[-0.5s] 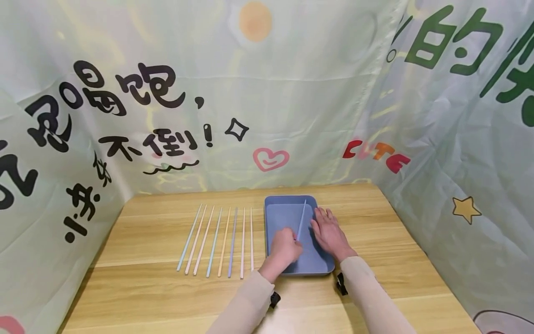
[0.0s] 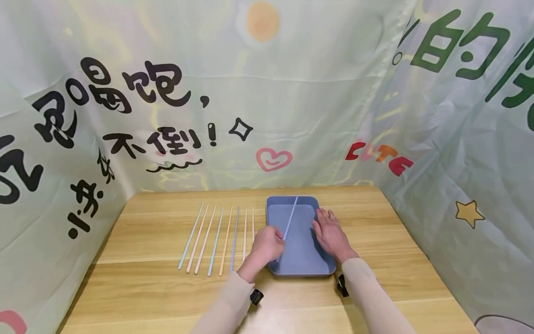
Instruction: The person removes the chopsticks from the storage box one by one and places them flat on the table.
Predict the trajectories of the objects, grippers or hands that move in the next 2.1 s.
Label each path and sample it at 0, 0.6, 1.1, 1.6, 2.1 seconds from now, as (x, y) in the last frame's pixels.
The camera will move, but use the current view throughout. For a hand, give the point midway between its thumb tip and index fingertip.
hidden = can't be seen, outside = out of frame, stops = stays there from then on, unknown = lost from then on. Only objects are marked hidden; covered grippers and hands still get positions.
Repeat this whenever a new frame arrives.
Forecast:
blue-purple chopstick: (287, 231) (246, 228) (218, 230) (193, 231) hidden
left hand: (286, 243) (249, 234) (219, 233) (192, 238) unknown

